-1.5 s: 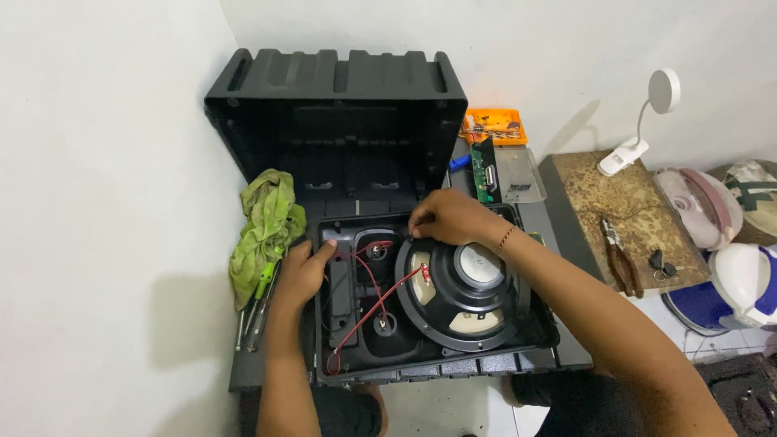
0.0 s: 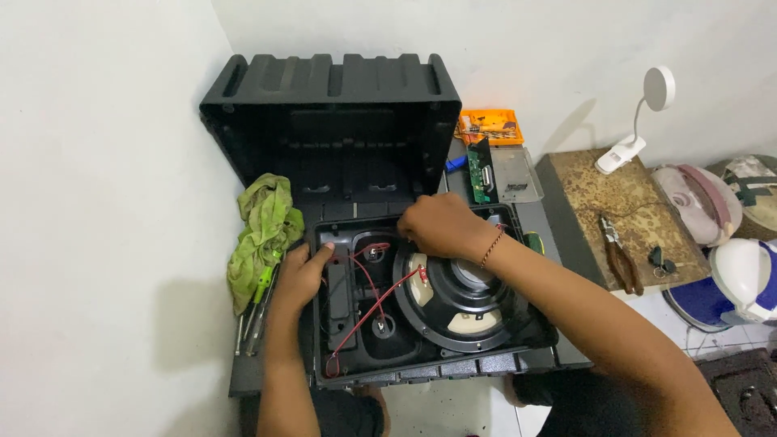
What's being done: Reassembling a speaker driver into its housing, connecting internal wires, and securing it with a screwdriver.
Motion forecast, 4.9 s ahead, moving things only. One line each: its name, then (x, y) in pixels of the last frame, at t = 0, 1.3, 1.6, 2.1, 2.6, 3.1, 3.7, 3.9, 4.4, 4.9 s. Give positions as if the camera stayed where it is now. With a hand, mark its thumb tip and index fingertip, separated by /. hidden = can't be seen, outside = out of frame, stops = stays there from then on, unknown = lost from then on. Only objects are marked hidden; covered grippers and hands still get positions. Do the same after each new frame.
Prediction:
right hand: (413, 237)/(416, 235) (411, 230)/(418, 235) (410, 239)/(419, 238) (411, 227)/(417, 237) (413, 236)/(419, 233) (410, 238)/(420, 237) (412, 234)/(417, 237) (408, 230)/(415, 236) (402, 238)/(414, 245) (545, 248)/(555, 238)

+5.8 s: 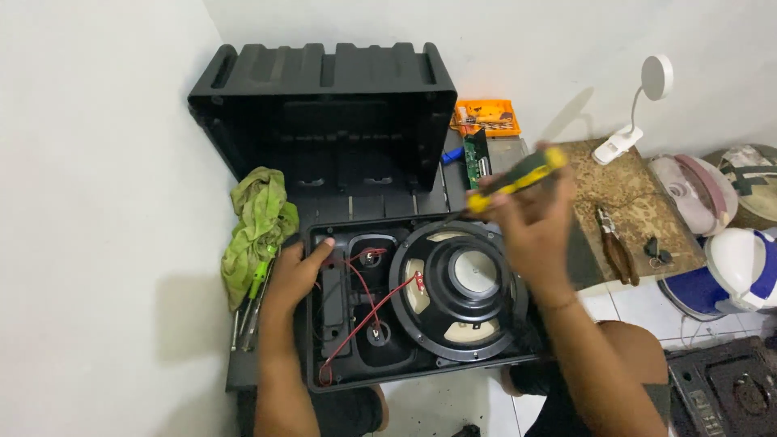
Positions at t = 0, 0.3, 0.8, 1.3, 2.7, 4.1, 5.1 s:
yellow and dark green screwdriver: (504, 186) (459, 197) (454, 199) (440, 200) (416, 203) stops
right hand: (494, 193)/(538, 140) (448, 209)/(476, 162) (443, 212)/(468, 165) (432, 216)/(450, 161) (403, 196)/(412, 164) (419, 200)/(397, 161) (421, 192)/(398, 165)

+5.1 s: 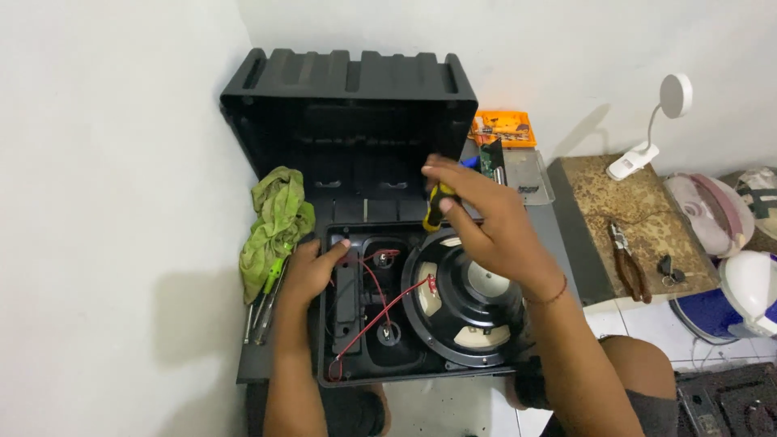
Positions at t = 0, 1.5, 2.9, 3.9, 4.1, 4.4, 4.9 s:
right hand: (445, 198)/(424, 171) (441, 206)/(432, 168) (442, 206)/(418, 178) (449, 211)/(435, 174) (451, 202)/(429, 176) (449, 197)/(421, 177) (427, 191)/(443, 143)

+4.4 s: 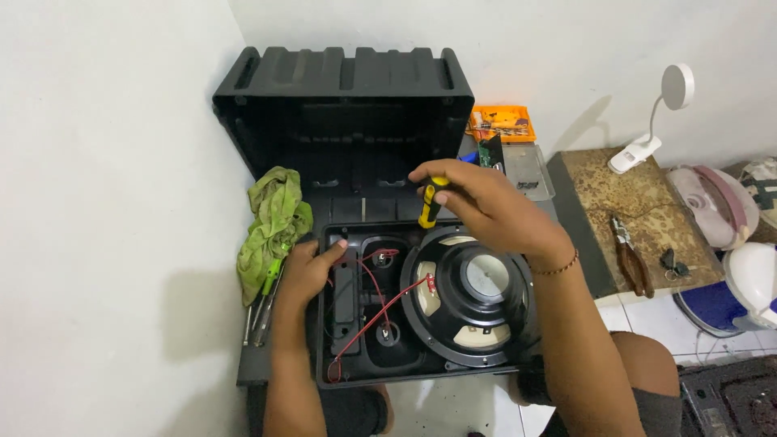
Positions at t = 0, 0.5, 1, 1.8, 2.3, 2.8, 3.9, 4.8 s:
right hand: (445, 194)/(416, 175) (422, 189)/(438, 140) (422, 189)/(432, 165) (441, 196)/(425, 161) (434, 196)/(426, 157) (446, 191)/(437, 162) (429, 197)/(418, 168) (432, 199)/(438, 158)

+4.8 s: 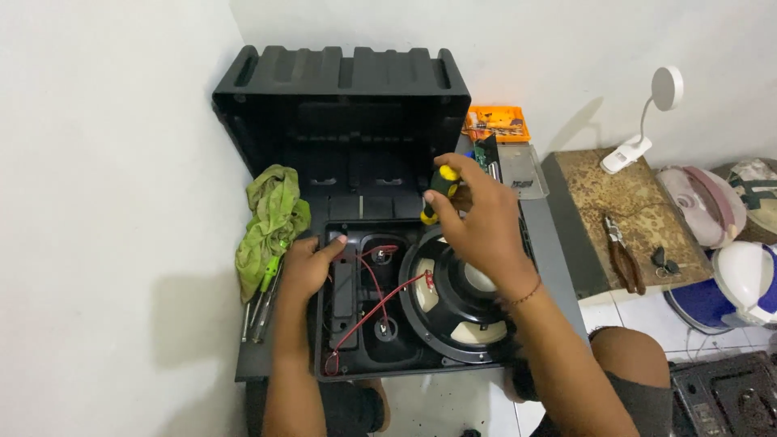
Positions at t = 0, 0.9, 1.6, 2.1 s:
yellow and dark green screwdriver: (437, 198) (435, 195) (592, 228) (536, 232)
right hand: (431, 197)/(436, 157) (429, 196)/(438, 153) (589, 207)/(598, 182) (534, 225)/(546, 206)

